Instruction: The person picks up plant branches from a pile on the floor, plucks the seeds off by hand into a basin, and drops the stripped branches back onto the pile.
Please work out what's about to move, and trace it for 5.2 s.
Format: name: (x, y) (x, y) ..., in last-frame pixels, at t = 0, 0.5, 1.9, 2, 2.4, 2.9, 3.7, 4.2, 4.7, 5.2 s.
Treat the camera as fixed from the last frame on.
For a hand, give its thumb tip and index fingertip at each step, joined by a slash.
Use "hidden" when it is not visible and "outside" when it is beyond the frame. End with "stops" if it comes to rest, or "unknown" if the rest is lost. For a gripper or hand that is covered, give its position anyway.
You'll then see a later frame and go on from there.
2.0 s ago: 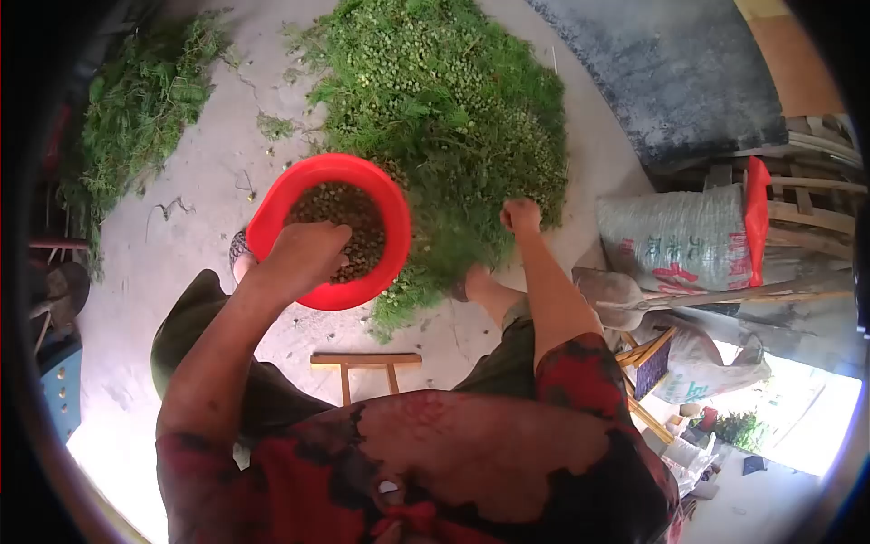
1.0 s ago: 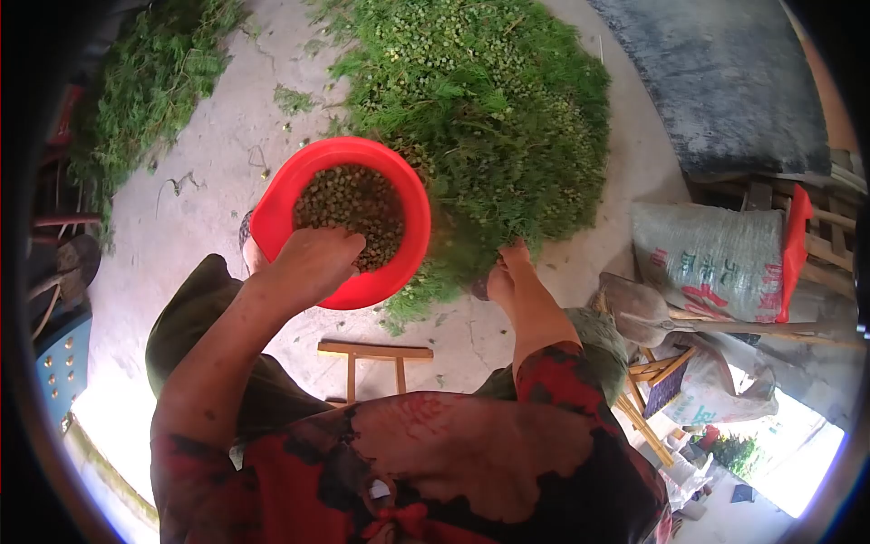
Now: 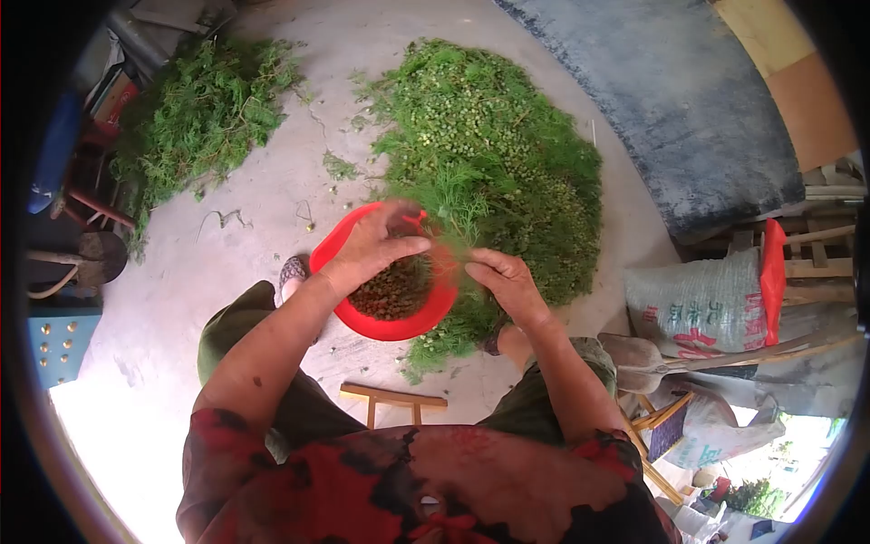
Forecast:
small green cypress sprig: (449, 218) (410, 272) (417, 271) (422, 269) (434, 266) hidden hidden hidden hidden hidden
small green cypress sprig: hidden hidden hidden hidden hidden hidden (506, 273) (502, 237) (405, 292) (431, 283)
left hand: (422, 243)/(421, 213) (421, 277)/(419, 270) (423, 263)/(412, 253) (421, 264)/(414, 254) (411, 251)/(408, 248) (392, 278)/(386, 269) (398, 300)/(398, 289) (399, 284)/(397, 274) (430, 290)/(435, 274) (390, 246)/(392, 223)
right hand: (471, 270)/(464, 262) (456, 269)/(455, 275) (464, 294)/(460, 292) (468, 290)/(466, 292) (481, 278)/(481, 279) (435, 200)/(441, 189) (528, 292)/(532, 284) (535, 249)/(532, 255) (447, 298)/(447, 292) (481, 281)/(480, 286)

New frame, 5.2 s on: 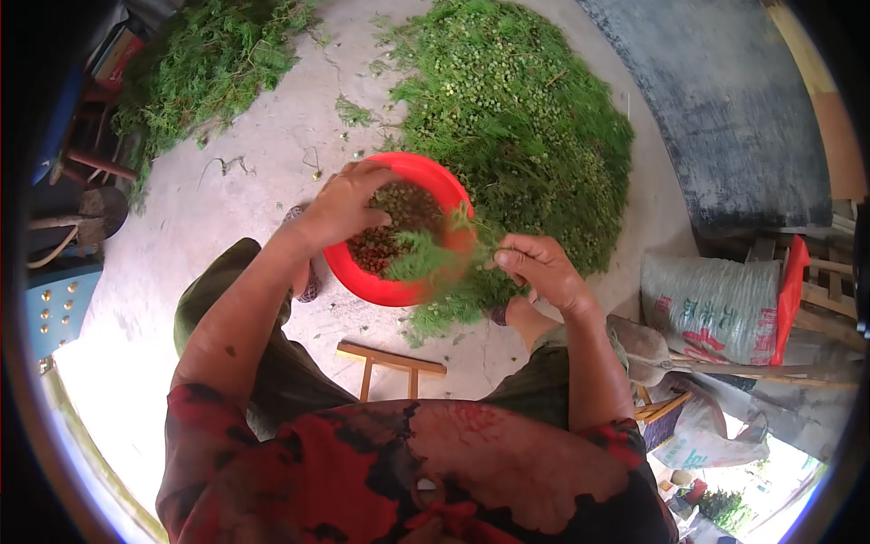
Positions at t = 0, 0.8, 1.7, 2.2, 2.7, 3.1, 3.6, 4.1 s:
small green cypress sprig: (442, 254) (552, 186) hidden hidden hidden hidden hidden hidden
fan-shaped green cypress branch: hidden hidden (486, 256) (525, 234) (438, 207) (428, 223) (421, 214) (531, 156)
left hand: (398, 206)/(402, 180) (389, 231)/(384, 219) (404, 253)/(411, 239) (401, 251)/(401, 237) (447, 236)/(443, 218) (402, 235)/(404, 211) (431, 254)/(429, 231) (388, 197)/(388, 183)
right hand: (500, 259)/(498, 264) (566, 221)/(560, 222) (507, 266)/(500, 253) (541, 249)/(543, 249) (470, 257)/(471, 250) (479, 257)/(480, 250) (458, 268)/(451, 257) (541, 191)/(524, 201)

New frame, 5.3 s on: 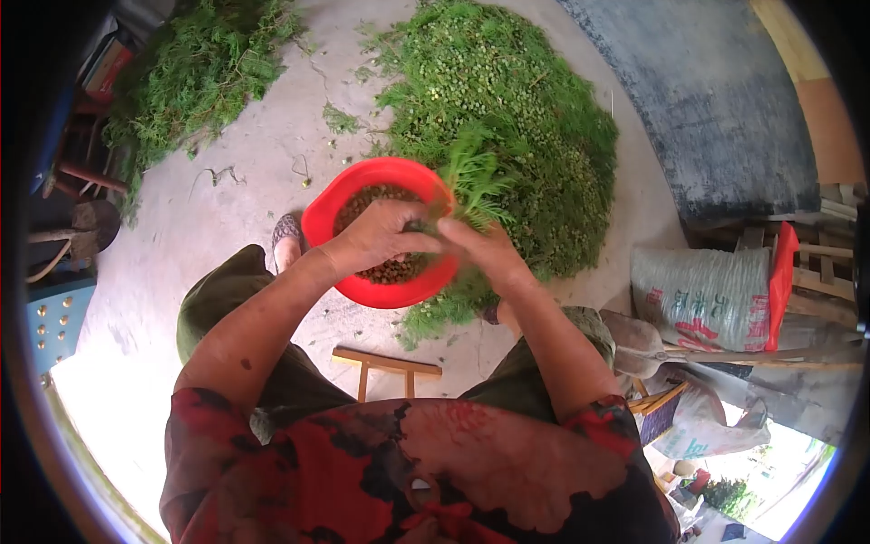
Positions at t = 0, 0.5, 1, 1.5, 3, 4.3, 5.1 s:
fan-shaped green cypress branch: (469, 188) (461, 194) (444, 204) (463, 199) hidden hidden hidden
green cypress sprig: hidden hidden hidden hidden (497, 242) (453, 213) (446, 177)
left hand: (441, 246)/(432, 235) (413, 206)/(408, 211) (437, 227)/(446, 215) (393, 240)/(390, 228) (397, 264)/(397, 250) (443, 221)/(444, 213) (442, 208)/(435, 186)
right hand: (447, 217)/(442, 216) (471, 216)/(462, 230) (459, 236)/(447, 245) (475, 232)/(477, 241) (513, 230)/(514, 228) (494, 181)/(492, 190) (490, 172)/(485, 181)

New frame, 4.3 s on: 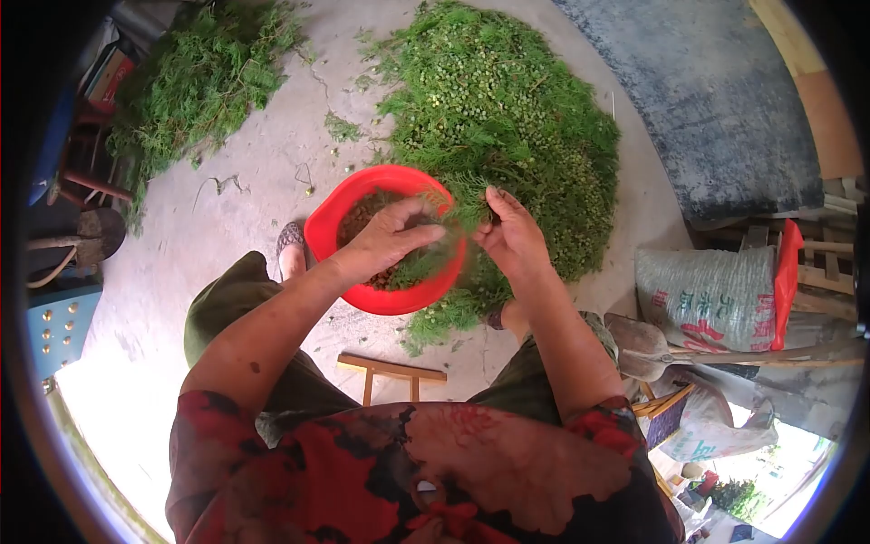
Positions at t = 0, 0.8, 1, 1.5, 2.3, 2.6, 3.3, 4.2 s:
green cypress sprig: (451, 220) (445, 185) (432, 194) (416, 192) (456, 194) (450, 200) (443, 207) (425, 227)
left hand: (442, 229)/(443, 220) (438, 216)/(433, 194) (426, 206)/(425, 202) (429, 207)/(425, 213) (402, 217)/(397, 196) (431, 232)/(426, 222) (425, 222)/(423, 198) (433, 245)/(426, 191)
right hand: (492, 187)/(491, 196) (488, 179)/(483, 187) (477, 182)/(474, 191) (479, 187)/(476, 195) (506, 180)/(501, 186) (488, 184)/(482, 189) (482, 182)/(477, 184) (437, 212)/(436, 220)

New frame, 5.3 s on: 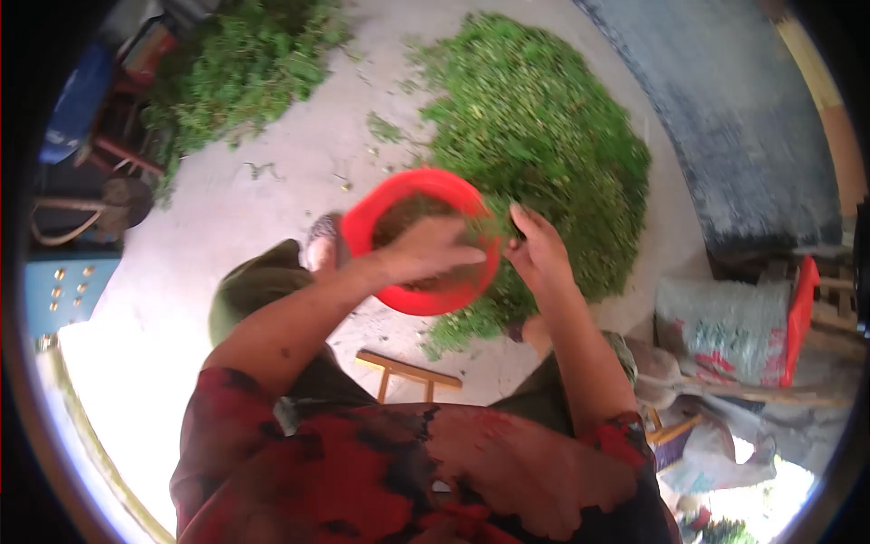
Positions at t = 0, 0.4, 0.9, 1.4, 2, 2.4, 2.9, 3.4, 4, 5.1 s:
green cypress sprig: (487, 228) (223, 48) hidden hidden hidden hidden hidden hidden hidden hidden
left hand: (484, 257)/(477, 234) (205, 110)/(236, 106) (217, 371)/(219, 348) (290, 381)/(291, 372) (275, 515)/(282, 483) unknown
right hand: (519, 209)/(513, 210) (565, 278)/(550, 256) unknown

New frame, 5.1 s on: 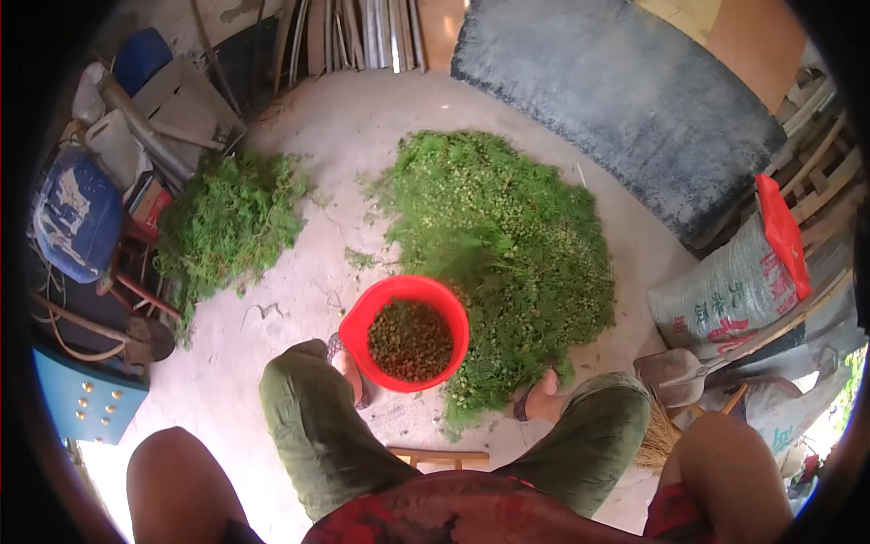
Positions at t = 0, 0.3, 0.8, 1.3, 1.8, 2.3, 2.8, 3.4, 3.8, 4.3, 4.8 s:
large woody cypress branch: hidden hidden (513, 286) (505, 254) (512, 272) (427, 278) (439, 289) (438, 295) (436, 294) (450, 288) (477, 260)
left hand: outside outside (424, 233)/(429, 242) (434, 260)/(435, 261) (486, 318)/(493, 265) (438, 254)/(431, 265) (452, 279)/(454, 274) (446, 275)/(449, 276) (449, 291)/(445, 295) (453, 293)/(436, 294) (398, 258)/(396, 272)

